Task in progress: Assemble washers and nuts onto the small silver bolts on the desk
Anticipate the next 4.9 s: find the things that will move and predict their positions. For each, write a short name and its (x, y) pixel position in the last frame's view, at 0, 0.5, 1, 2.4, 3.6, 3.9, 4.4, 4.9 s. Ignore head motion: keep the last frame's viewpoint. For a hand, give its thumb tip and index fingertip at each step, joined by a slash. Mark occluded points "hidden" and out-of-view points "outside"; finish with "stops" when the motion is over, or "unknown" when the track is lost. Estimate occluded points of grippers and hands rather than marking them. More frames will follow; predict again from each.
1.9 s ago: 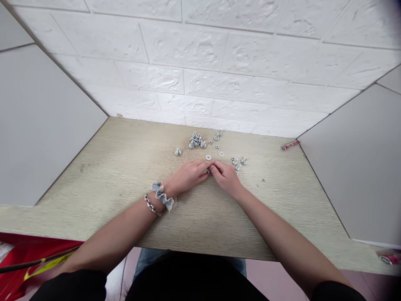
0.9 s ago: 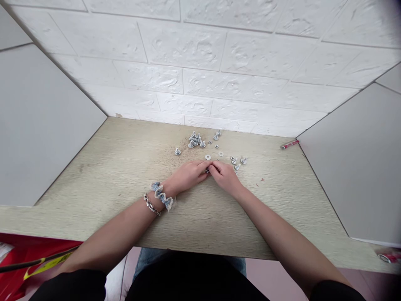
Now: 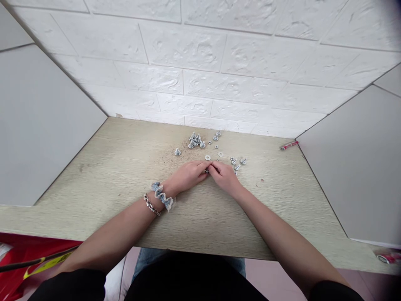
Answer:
left hand: (206, 174)/(213, 165) (206, 173)/(213, 166) (206, 174)/(212, 166) (206, 174)/(212, 167) (207, 172)/(212, 158) (205, 172)/(209, 159) (205, 172)/(205, 168) (206, 175)/(203, 173)

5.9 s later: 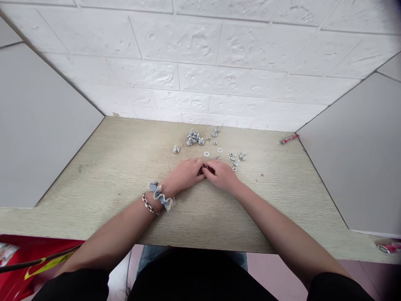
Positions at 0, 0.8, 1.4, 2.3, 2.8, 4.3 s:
left hand: (205, 173)/(202, 170) (205, 173)/(202, 171) (206, 170)/(200, 169) (207, 173)/(202, 167) (208, 169)/(204, 158) (208, 174)/(211, 162)
right hand: (203, 169)/(203, 172) (203, 169)/(204, 173) (203, 167)/(203, 172) (199, 175)/(210, 175) (208, 160)/(207, 165) (200, 174)/(200, 168)

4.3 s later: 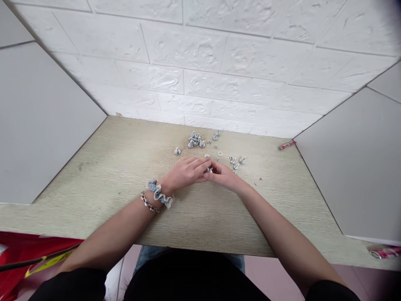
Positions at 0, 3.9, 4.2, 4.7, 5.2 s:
small silver bolt with washer and nut: (210, 170) (203, 158) stops
left hand: (209, 176)/(212, 165) (206, 164)/(205, 155) stops
right hand: (201, 176)/(201, 170) (228, 132)/(222, 143) (199, 159)/(212, 169) (210, 151)/(213, 166) (207, 152)/(210, 166)

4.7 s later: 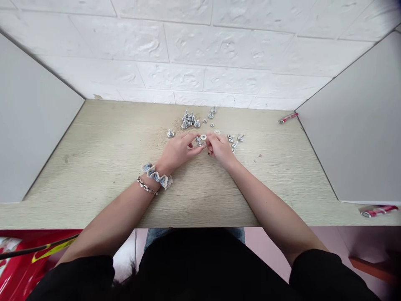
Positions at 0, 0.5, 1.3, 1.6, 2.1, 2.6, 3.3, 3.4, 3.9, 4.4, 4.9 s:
left hand: (202, 146)/(200, 138) (201, 146)/(200, 138) (202, 147)/(201, 139) (202, 148)/(203, 140) (201, 147)/(201, 138) (202, 148)/(202, 137) (202, 147)/(201, 137) (200, 146)/(200, 136) (200, 148)/(203, 138) (199, 145)/(203, 139) (199, 142)/(198, 147)
right hand: (205, 131)/(209, 147) (202, 132)/(206, 147) (206, 130)/(203, 147) (195, 142)/(202, 151) (203, 132)/(205, 148) (205, 134)/(204, 146) (201, 138)/(202, 149) (198, 143)/(203, 151) (199, 144)/(203, 151) (201, 145)/(199, 151) (197, 149)/(197, 155)

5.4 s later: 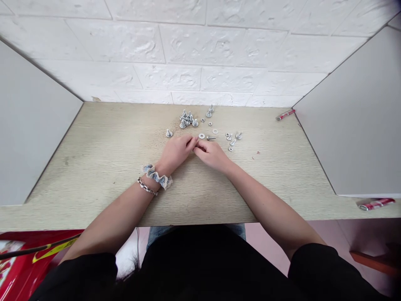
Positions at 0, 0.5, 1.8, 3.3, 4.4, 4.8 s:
left hand: (197, 139)/(190, 151) (198, 141)/(193, 151) (198, 142)/(195, 151) (200, 149)/(194, 151) (200, 150)/(198, 151) (199, 151)/(198, 151)

